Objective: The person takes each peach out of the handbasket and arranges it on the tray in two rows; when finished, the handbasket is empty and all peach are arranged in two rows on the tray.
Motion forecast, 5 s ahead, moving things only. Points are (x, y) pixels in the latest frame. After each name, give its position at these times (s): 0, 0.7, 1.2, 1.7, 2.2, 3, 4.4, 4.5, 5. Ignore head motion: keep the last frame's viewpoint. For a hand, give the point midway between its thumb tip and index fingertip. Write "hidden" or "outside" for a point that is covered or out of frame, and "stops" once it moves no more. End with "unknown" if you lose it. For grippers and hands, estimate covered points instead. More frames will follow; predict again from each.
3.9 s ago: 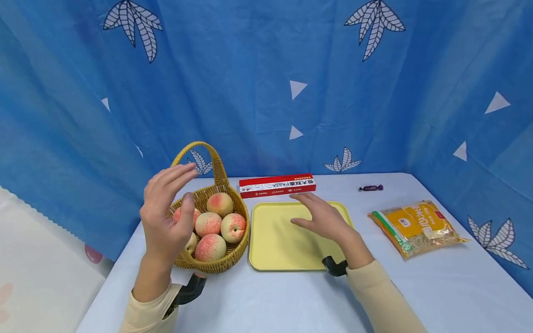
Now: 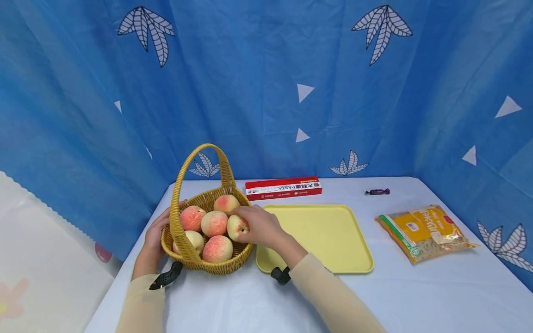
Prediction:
pink and yellow peach: (238, 228) (238, 225) (241, 220) (256, 207) (265, 207) (276, 206) (278, 212) stops
right hand: (229, 227) (231, 225) (236, 218) (256, 205) (262, 205) (272, 202) (276, 212) stops

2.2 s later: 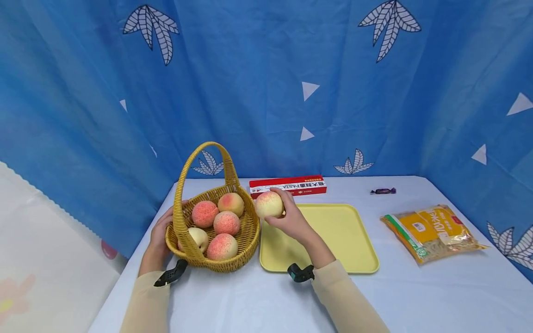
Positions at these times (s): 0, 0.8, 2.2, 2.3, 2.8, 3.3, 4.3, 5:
pink and yellow peach: (269, 206) (280, 205) (282, 211) stops
right hand: (266, 204) (276, 201) (280, 211) (280, 211) (279, 207) (275, 202) (238, 229) (219, 245)

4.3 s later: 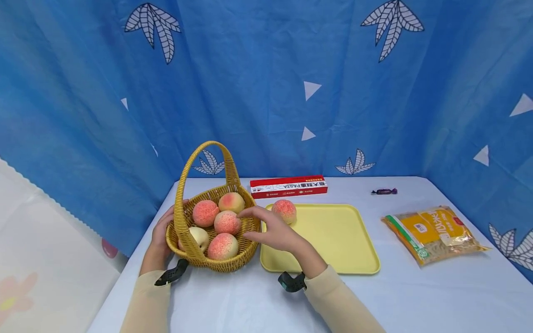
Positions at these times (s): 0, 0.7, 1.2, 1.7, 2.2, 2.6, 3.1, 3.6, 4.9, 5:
pink and yellow peach: (222, 247) (222, 247) (223, 247) (220, 248) (217, 245) (216, 240) (219, 232) (236, 221) (279, 201) (283, 199)
right hand: (239, 228) (220, 245) (220, 245) (215, 249) (213, 244) (214, 239) (218, 231) (236, 219) (277, 199) (283, 196)

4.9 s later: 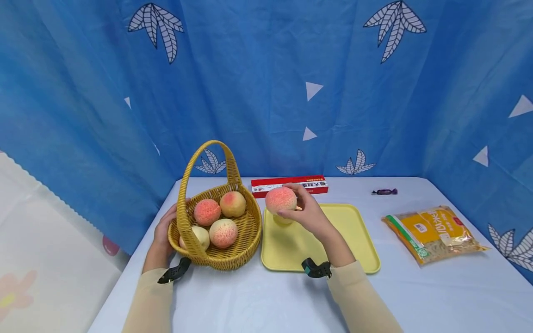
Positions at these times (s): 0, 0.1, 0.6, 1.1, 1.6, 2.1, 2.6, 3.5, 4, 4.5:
pink and yellow peach: (281, 201) (285, 199) (303, 196) (310, 200) (312, 205) (314, 210) stops
right hand: (280, 199) (285, 196) (301, 191) (310, 195) (311, 200) (311, 204) (312, 205) (312, 200) (308, 193) (291, 193)

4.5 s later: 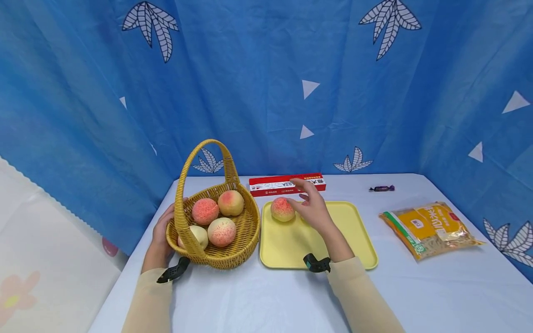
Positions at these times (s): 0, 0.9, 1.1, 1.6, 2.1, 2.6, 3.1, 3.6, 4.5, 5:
right hand: (288, 191) (247, 208) (235, 212) (218, 221) (213, 222) (213, 230) (214, 233) (215, 236) (216, 235) (213, 227)

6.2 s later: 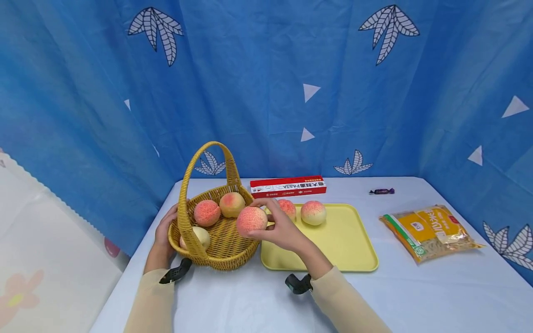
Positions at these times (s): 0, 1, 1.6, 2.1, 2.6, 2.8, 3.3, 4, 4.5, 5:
pink and yellow peach: (252, 222) (287, 207) (307, 196) (324, 194) (331, 196) (336, 198) (344, 203) (344, 211) stops
right hand: (247, 220) (284, 201) (305, 194) (323, 189) (333, 190) (339, 190) (346, 195) (346, 204) stops

